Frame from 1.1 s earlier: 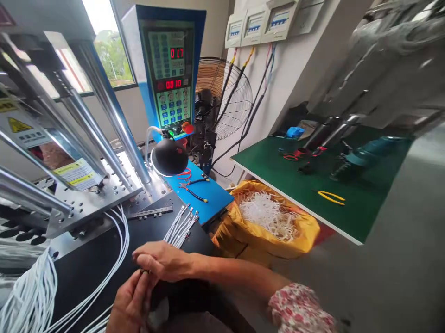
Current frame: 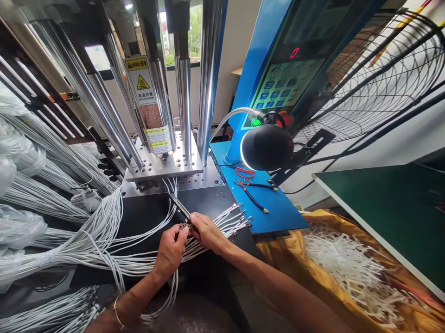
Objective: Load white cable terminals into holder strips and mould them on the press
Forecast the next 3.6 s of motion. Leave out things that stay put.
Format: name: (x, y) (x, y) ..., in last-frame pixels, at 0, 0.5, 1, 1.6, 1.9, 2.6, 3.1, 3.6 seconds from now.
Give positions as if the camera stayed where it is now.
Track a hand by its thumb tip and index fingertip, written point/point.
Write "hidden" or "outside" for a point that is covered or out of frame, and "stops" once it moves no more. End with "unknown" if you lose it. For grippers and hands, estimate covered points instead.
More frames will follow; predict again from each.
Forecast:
metal holder strip: (182, 209) (181, 211) (179, 213) (178, 215) (177, 217) (177, 217) (177, 220) (179, 215)
left hand: (189, 227)/(190, 235) (190, 226)/(191, 236) (184, 229)/(185, 238) (186, 229)/(186, 238) (185, 231)/(185, 241) (179, 225)/(181, 234) (176, 225)/(180, 236) (168, 219)/(171, 226)
right hand: (191, 216)/(196, 228) (190, 217)/(195, 230) (190, 219)/(193, 232) (190, 222)/(194, 234) (188, 224)/(193, 236) (188, 225)/(195, 236) (188, 225)/(195, 237) (191, 223)/(198, 234)

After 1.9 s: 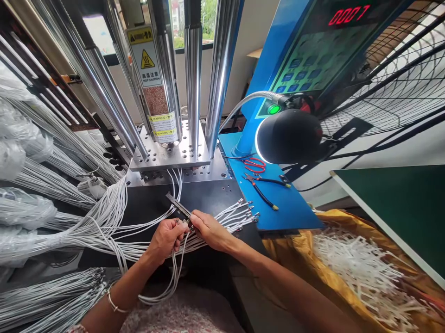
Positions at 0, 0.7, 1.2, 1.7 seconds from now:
left hand: (188, 223)/(187, 232) (182, 216)/(184, 225) (179, 216)/(182, 227) (170, 210)/(174, 217)

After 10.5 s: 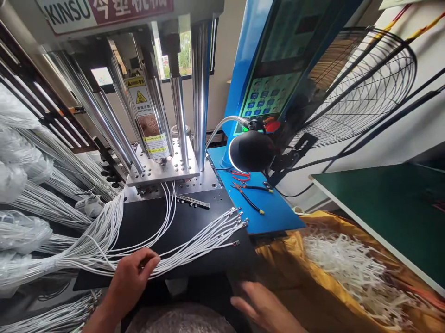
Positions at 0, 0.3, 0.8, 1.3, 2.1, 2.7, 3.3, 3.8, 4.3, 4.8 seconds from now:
metal holder strip: (193, 201) (193, 201) (193, 201) (193, 201) (193, 201) (190, 208) (181, 214) (180, 217) stops
small bunch of white cables: hidden (195, 243) (195, 218) (205, 261) (176, 285) (170, 271) (174, 276) (175, 274) stops
left hand: (158, 261)/(155, 270) (182, 249)/(180, 253) (191, 222)/(186, 231) (199, 269)/(199, 289) (194, 247)/(193, 265) (180, 229)/(184, 235) (188, 232)/(189, 242) (189, 231)/(188, 244) (185, 232)/(183, 244) (185, 232)/(184, 242)

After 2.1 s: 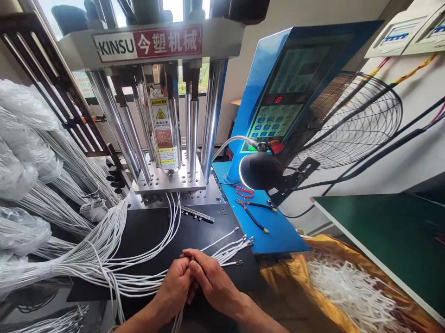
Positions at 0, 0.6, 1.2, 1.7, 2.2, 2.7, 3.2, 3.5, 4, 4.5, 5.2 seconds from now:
metal holder strip: (197, 215) (196, 219) (187, 225) (186, 228) (184, 230) (184, 231) (184, 230) (182, 234) stops
small bunch of white cables: (182, 301) (175, 287) (177, 295) (178, 294) (177, 291) (179, 291) (176, 290) (176, 293) stops
left hand: (202, 260)/(199, 280) (187, 240)/(190, 247) (194, 244)/(195, 256) (196, 243)/(193, 257) (192, 244)/(188, 257) (192, 244)/(190, 254) (178, 240)/(184, 247) (182, 242)/(186, 253) (184, 245)/(187, 253) (184, 239)/(185, 247) (183, 242)/(185, 250)
right hand: (195, 257)/(184, 250) (208, 231)/(208, 231) (198, 230)/(202, 244) (195, 237)/(201, 249) (196, 238)/(202, 250) (196, 239)/(202, 251) (196, 238)/(203, 250) (196, 241)/(203, 252) stops

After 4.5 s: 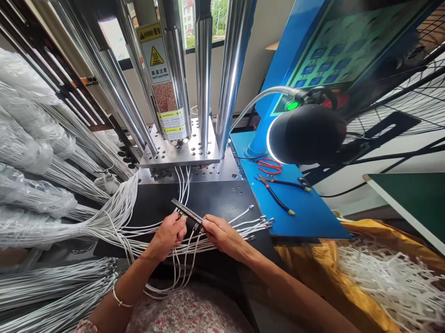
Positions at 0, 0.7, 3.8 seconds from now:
metal holder strip: (188, 213) (189, 211) (214, 221)
small bunch of white cables: (183, 187) (183, 187) (119, 187)
small bunch of white cables: (181, 259) (182, 261) (198, 240)
left hand: (188, 216)/(190, 222) (187, 219)/(190, 225) (126, 159)/(119, 160)
right hand: (203, 220)/(210, 231) (202, 220)/(210, 232) (218, 189)/(217, 193)

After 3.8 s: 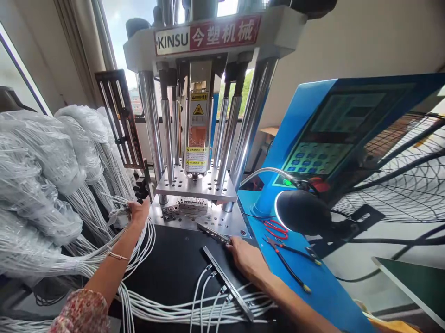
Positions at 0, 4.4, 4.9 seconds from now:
metal holder strip: (213, 234) (223, 239) (223, 239)
right hand: (232, 244)/(231, 248) (252, 329)/(259, 298) unknown

